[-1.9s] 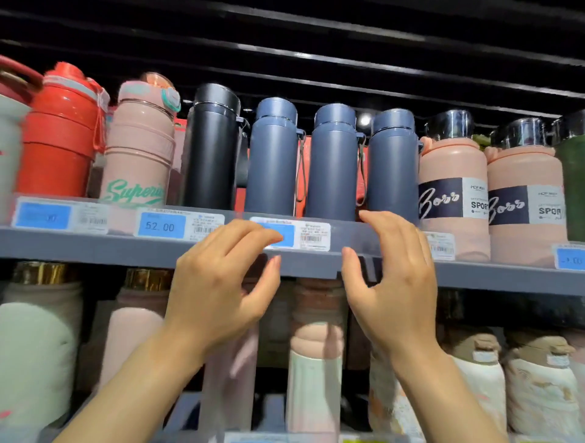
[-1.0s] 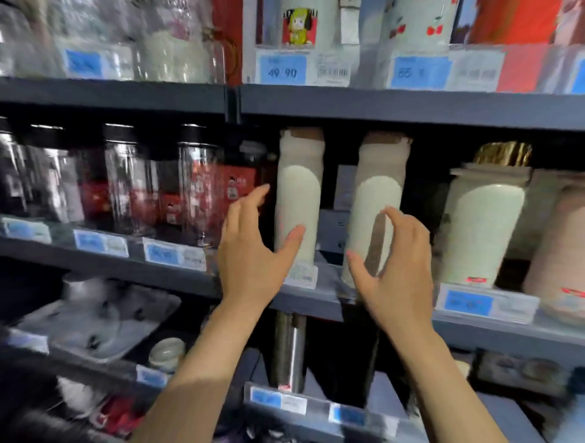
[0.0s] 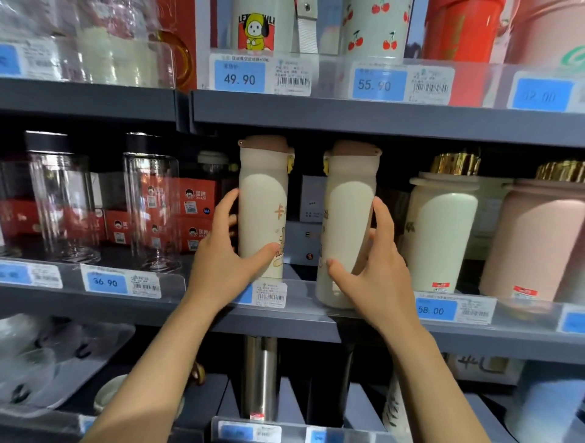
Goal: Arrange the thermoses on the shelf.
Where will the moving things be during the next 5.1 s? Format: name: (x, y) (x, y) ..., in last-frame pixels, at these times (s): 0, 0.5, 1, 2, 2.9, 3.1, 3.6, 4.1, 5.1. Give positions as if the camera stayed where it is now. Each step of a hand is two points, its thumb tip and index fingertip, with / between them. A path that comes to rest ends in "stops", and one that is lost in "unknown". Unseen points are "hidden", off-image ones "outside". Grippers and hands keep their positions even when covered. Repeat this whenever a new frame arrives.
cream capybara thermos with brown lid: (347, 224) (355, 224) (356, 220) (353, 223) (329, 225) stops
pale green floral thermos with gold cap: (440, 228) (440, 228) (440, 228) (440, 228) (437, 232) (437, 230) (449, 230) (448, 230) (457, 231)
left hand: (276, 245)/(235, 186) (283, 252)/(237, 192) (285, 253)/(238, 199) (273, 258)/(240, 211) (466, 249)/(432, 189) (469, 252)/(437, 193) (483, 256)/(458, 199) (485, 270)/(445, 205) (474, 262)/(443, 196)
right hand: (327, 258)/(377, 195) (333, 258)/(385, 194) (327, 260)/(381, 200) (329, 260)/(379, 203) (491, 263)/(584, 208) (514, 270)/outside (498, 271)/outside (517, 267)/outside (517, 269)/outside

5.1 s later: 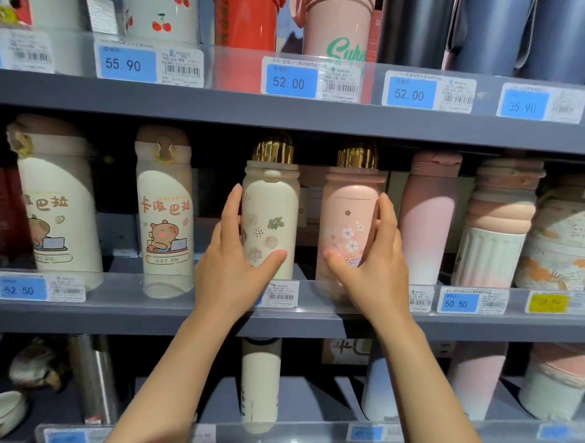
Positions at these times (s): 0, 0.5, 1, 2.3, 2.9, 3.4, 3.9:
pink floral thermos with gold cap: (349, 224) (349, 222) (349, 222) (329, 224) stops
peach and white ribbed rabbit thermos: (495, 227) (495, 227) (495, 227) (495, 227) (515, 225) (510, 226) (505, 227)
left hand: (282, 247)/(234, 182) (292, 252)/(251, 190) (298, 248)/(250, 196) (453, 244)/(439, 190) (462, 252)/(435, 198) (458, 261)/(430, 204) (458, 252)/(437, 191)
right hand: (326, 253)/(383, 193) (316, 259)/(373, 197) (318, 256)/(385, 198) (459, 251)/(534, 198) (491, 256)/(550, 201) (497, 262)/(548, 201) (490, 261)/(545, 204)

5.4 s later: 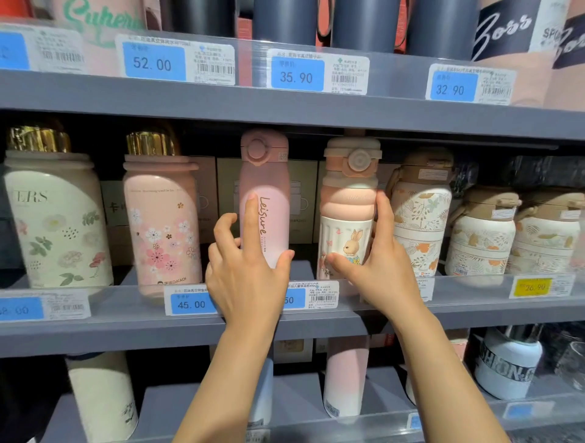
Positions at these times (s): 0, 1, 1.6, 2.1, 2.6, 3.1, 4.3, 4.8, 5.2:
peach and white ribbed rabbit thermos: (347, 212) (334, 218) stops
tall leaf-print thermos with brown lid and handle: (420, 217) (420, 217) (425, 211) (438, 217) (439, 219) (440, 215) (428, 216) (424, 219) (424, 219)
short leaf-print thermos with brown lid and handle: (482, 236) (482, 236) (495, 237) (495, 237) (493, 236) (499, 237) (489, 234) stops
left hand: (290, 257)/(248, 200) (419, 259)/(410, 213) (450, 245)/(418, 186) (455, 242)/(429, 183) (458, 234)/(413, 179) (472, 238)/(430, 187) (450, 249)/(448, 187) (548, 265)/(556, 239) outside/(571, 183)
right hand: (329, 257)/(379, 189) (477, 242)/(514, 214) (480, 246)/(527, 184) (474, 250)/(525, 185) (464, 250)/(514, 188) (475, 257)/(515, 188) (491, 266)/(505, 184) (560, 241)/(584, 200) (575, 236)/outside

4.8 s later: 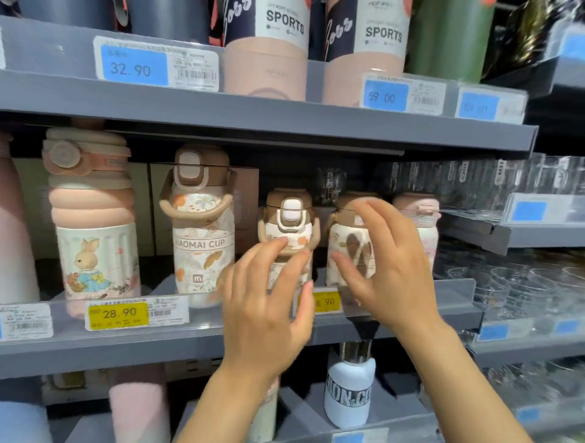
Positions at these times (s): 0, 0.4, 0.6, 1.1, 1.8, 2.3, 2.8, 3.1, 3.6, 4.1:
short leaf-print thermos with brown lid and handle: (352, 239) (352, 239) (365, 237) (371, 240) (373, 243) (383, 244) (372, 242) (374, 240) (372, 241) (380, 240)
short pink thermos with handle: (418, 228) (411, 242) (414, 242) (417, 243) (424, 243) (429, 244) (430, 242) (427, 242) (430, 242) (436, 240)
left hand: (305, 277)/(301, 247) (390, 243)/(362, 186) (396, 249)/(363, 190) (387, 254)/(378, 184) (391, 258)/(368, 186) (407, 258)/(368, 193) (401, 267)/(365, 202) (398, 269)/(378, 201) (403, 266)/(377, 211) (362, 281)/(358, 249)
right hand: (335, 250)/(358, 203) (388, 243)/(440, 195) (398, 244)/(443, 189) (390, 258)/(448, 193) (408, 261)/(457, 201) (404, 264)/(459, 204) (408, 264)/(458, 207) (406, 266)/(452, 205) (411, 268)/(452, 204) (414, 286)/(456, 241)

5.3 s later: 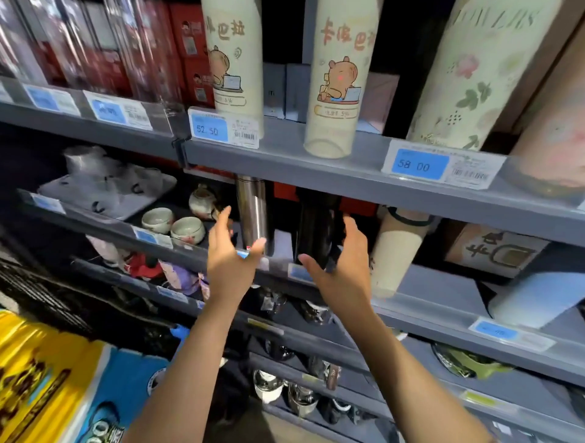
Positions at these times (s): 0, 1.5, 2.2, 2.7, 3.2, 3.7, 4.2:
stainless steel thermos with red sticker: (253, 212) (263, 214) (261, 212) (267, 212) (264, 213) (262, 212) (260, 210)
black thermos with speckled pattern: (316, 227) (327, 231) (331, 229) (332, 231) (333, 229) (328, 228) (327, 227)
left hand: (265, 240)/(231, 210) (271, 240)/(241, 197) (279, 236)/(241, 202) (284, 239)/(247, 204) (275, 236)/(245, 193) (277, 241)/(242, 202) (273, 240)/(245, 198)
right hand: (301, 256)/(338, 217) (313, 247)/(341, 227) (313, 248)/(360, 221) (314, 248)/(359, 221) (313, 249)/(358, 221) (302, 249)/(352, 221) (310, 252)/(340, 230)

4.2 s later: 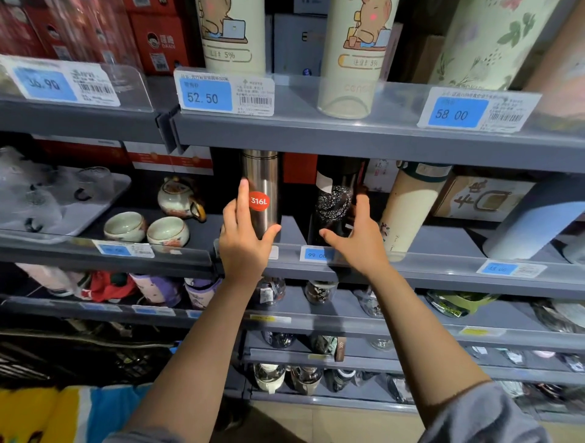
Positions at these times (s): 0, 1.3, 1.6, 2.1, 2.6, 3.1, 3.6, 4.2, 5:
cream flower-print thermos with dark teal lid: (411, 208) (411, 208) (413, 208) (426, 210) (438, 210) (436, 210) (432, 209) (439, 210) (440, 209)
left hand: (281, 224)/(245, 182) (333, 249)/(330, 226) (422, 227)/(389, 187) (439, 227)/(390, 189) (434, 232)/(407, 190) (436, 232)/(418, 192) (434, 235)/(412, 196) (434, 237)/(422, 194) (441, 234)/(420, 193)
right hand: (322, 231)/(348, 202) (383, 254)/(398, 225) (507, 256)/(535, 236) (519, 224)/outside (521, 233)/(565, 206) (523, 240)/(555, 219) (516, 230)/(584, 204) (518, 239)/(572, 208) (519, 240)/(564, 209)

